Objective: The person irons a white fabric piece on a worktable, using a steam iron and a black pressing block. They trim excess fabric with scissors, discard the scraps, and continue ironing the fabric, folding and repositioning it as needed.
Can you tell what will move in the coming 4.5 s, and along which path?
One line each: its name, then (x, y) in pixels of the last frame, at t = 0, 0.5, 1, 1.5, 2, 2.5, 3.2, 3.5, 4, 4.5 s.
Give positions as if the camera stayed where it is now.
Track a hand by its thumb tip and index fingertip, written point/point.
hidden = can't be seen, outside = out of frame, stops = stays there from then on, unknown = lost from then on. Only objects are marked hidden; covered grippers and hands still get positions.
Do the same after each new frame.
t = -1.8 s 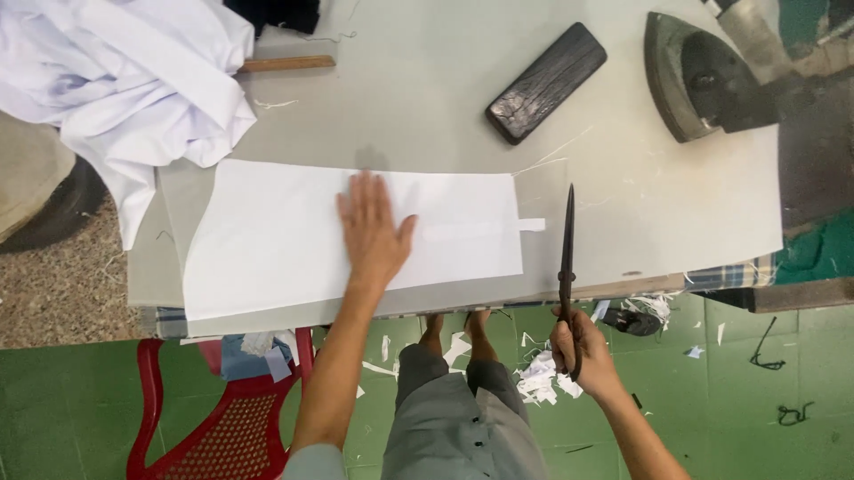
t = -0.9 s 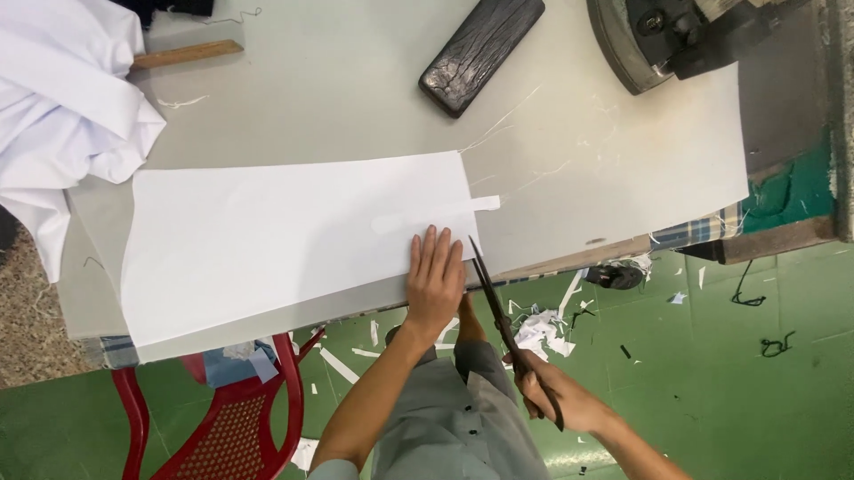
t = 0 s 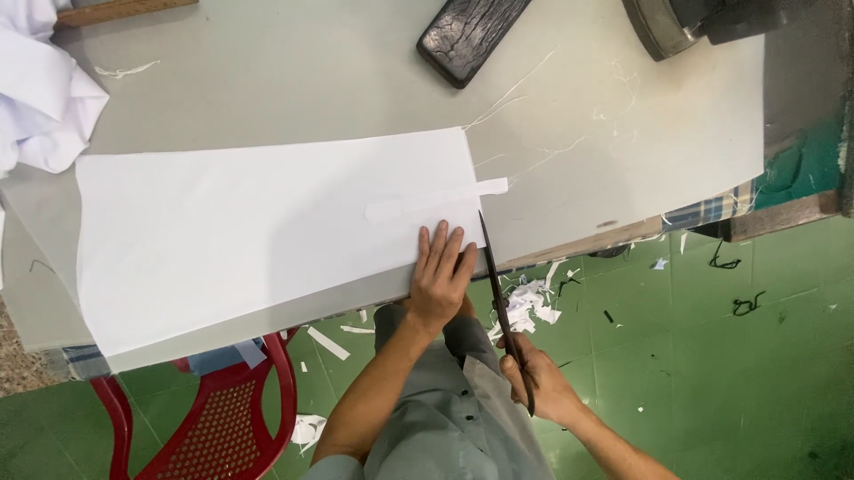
large black tailor scissors: (500, 304) (492, 273) (495, 272) (499, 284) (493, 273) (491, 271) (493, 265) (492, 256) (489, 236) (627, 278)
thin white fabric strip with tab: (492, 187) (492, 187) (492, 187) (492, 187) (492, 187) (492, 187) (492, 187) (492, 187) (492, 187) (523, 181)
right hand: (502, 359)/(496, 352) (501, 320)/(485, 320) (501, 314)/(487, 314) (499, 313)/(487, 319) (485, 309)/(487, 323) (489, 303)/(482, 317) (493, 298)/(486, 309) (479, 294)/(486, 310) (487, 268)/(481, 282) (608, 280)/(571, 278)

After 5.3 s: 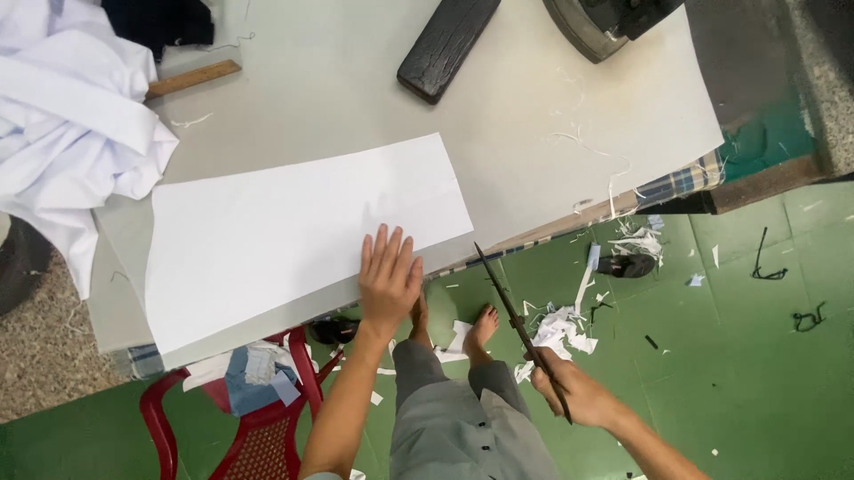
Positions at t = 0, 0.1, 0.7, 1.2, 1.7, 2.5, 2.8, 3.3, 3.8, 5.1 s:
large black tailor scissors: (518, 323) (507, 314) (487, 293) (459, 302) (468, 234) (338, 60) (338, 60) hidden hidden hidden
folded white sleeve panel: (300, 240) (300, 240) (300, 240) (300, 240) (300, 240) (316, 222) (301, 239) outside outside outside
left hand: (420, 256)/(412, 241) (412, 249)/(399, 227) (416, 247)/(394, 220) (414, 248)/(394, 221) (397, 263)/(387, 244) (244, 321)/(222, 312) (210, 374)/(185, 367) outside outside outside
right hand: (533, 368)/(520, 366) (523, 359)/(508, 359) (493, 344)/(495, 359) (450, 349)/(451, 352) (454, 292)/(484, 272) (379, 255)/(356, 219) (363, 279)/(355, 225) (301, 343)/(280, 370) outside (295, 392)/(289, 378)

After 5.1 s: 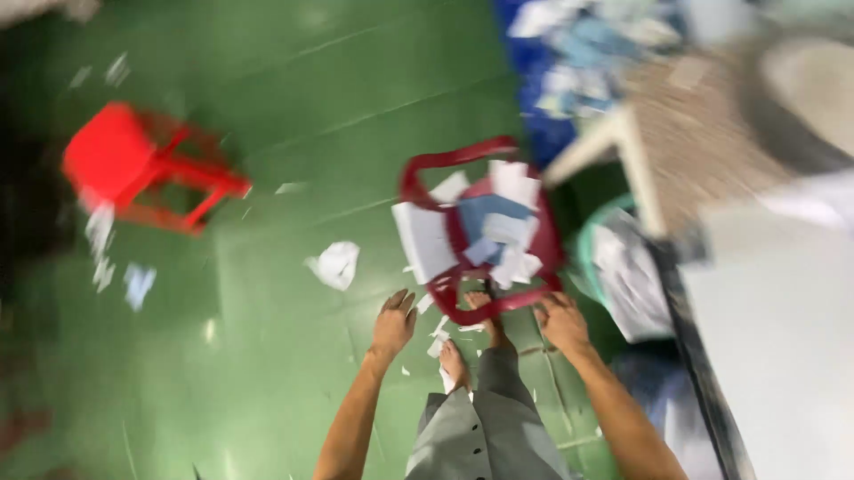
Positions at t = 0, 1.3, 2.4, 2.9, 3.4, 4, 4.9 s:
left hand: (416, 309)/(414, 294) outside (776, 285)/(795, 251) (835, 381)/outside outside outside outside
right hand: (534, 310)/(539, 298) outside outside outside outside outside outside

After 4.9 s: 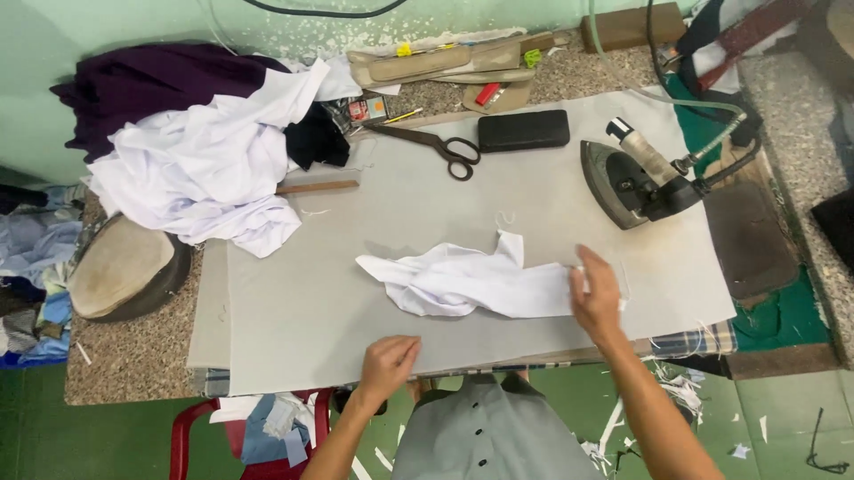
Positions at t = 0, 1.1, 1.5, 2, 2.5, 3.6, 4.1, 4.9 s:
wide white sleeve panel with slit: (480, 280) (452, 283) (413, 170) (431, 192) (438, 234) stops
black pressing block: (523, 131) (523, 131) (523, 131) (523, 131) (523, 131) (523, 131) (527, 129) (284, 310)
steam iron: (636, 180) (636, 180) (636, 180) (636, 180) (636, 180) (636, 180) (633, 234) (607, 258)
left hand: (417, 345)/(419, 341) (403, 187)/(420, 186) (218, 93)/(221, 103) (322, 295)/(333, 287) (344, 351)/(359, 341) (442, 211)/(433, 191) (505, 153)/(526, 121) (308, 321)/(281, 317)
right hand: (574, 271)/(578, 251) (479, 273)/(488, 259) (592, 148)/(595, 133) (583, 259)/(568, 251) (584, 309)/(568, 297) (629, 216)/(654, 185) (661, 268)/(669, 227) (592, 236)/(604, 215)

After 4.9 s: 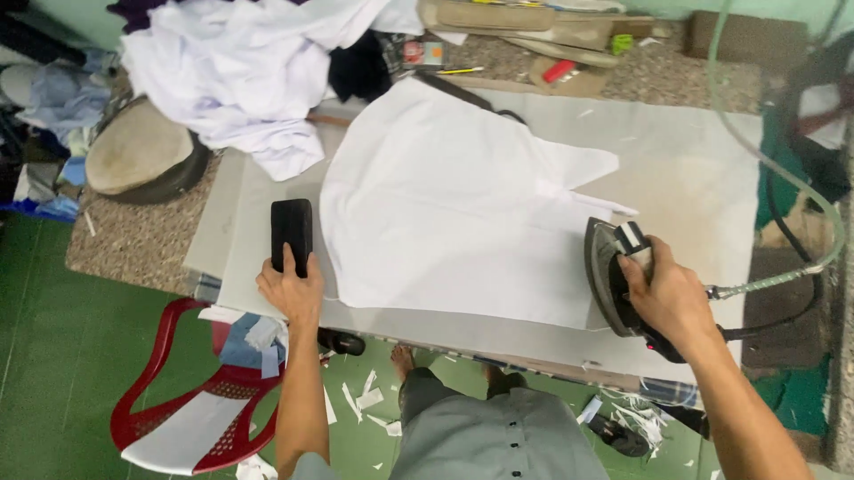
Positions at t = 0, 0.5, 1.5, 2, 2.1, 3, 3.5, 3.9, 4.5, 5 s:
black pressing block: (291, 237) (220, 223) (220, 223) (220, 223) (220, 223) (222, 220) (226, 241) (224, 230) (334, 281) (334, 281)
steam iron: (631, 284) (378, 255) (339, 230) (339, 233) (343, 240) (342, 290) (339, 288) (320, 272) (426, 297) (441, 301)
left hand: (311, 255)/(286, 244) (335, 251)/(317, 231) (337, 305)/(325, 283) (330, 325)/(325, 324) (330, 325)/(319, 328) (253, 238)/(227, 219) (246, 257)/(219, 232) (248, 242)/(219, 223) (330, 316)/(320, 311) (556, 331)/(529, 315)
right hand: (628, 259)/(648, 241) (340, 239)/(378, 235) (308, 211)/(332, 200) (304, 207)/(332, 210) (311, 217)/(338, 217) (311, 266)/(341, 261) (309, 270)/(339, 273) (287, 258)/(314, 255) (396, 322)/(404, 299) (410, 329)/(416, 303)

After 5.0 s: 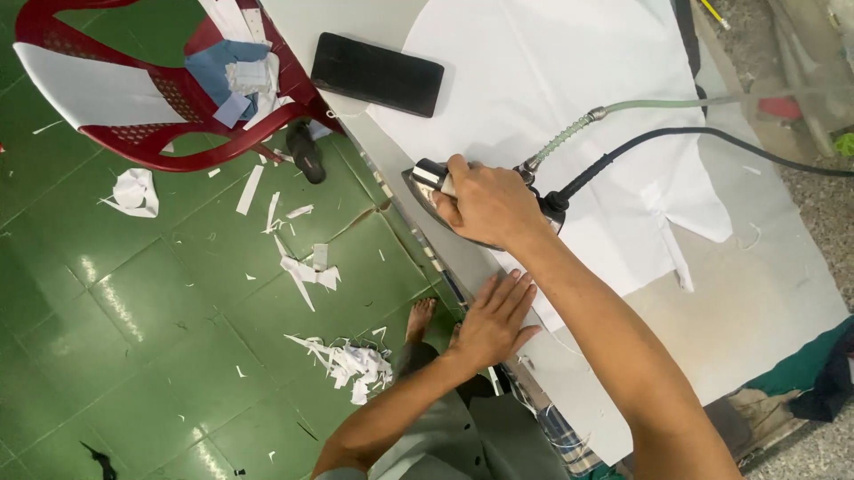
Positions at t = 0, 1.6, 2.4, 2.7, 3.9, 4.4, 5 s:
steam iron: (478, 204) (571, 331) (533, 274) (503, 240) (571, 334) (584, 357) (519, 254)
left hand: (541, 324)/(534, 290) outside (594, 385)/(584, 364) (580, 367)/(558, 314) (582, 420)/(577, 408) (567, 448)/(560, 434) (380, 112)/(397, 60)
right hand: (434, 200)/(458, 183) (544, 310)/(575, 311) (516, 260)/(536, 256) (483, 226)/(503, 220) (542, 315)/(567, 314) (557, 340)/(583, 340) (492, 237)/(521, 241)

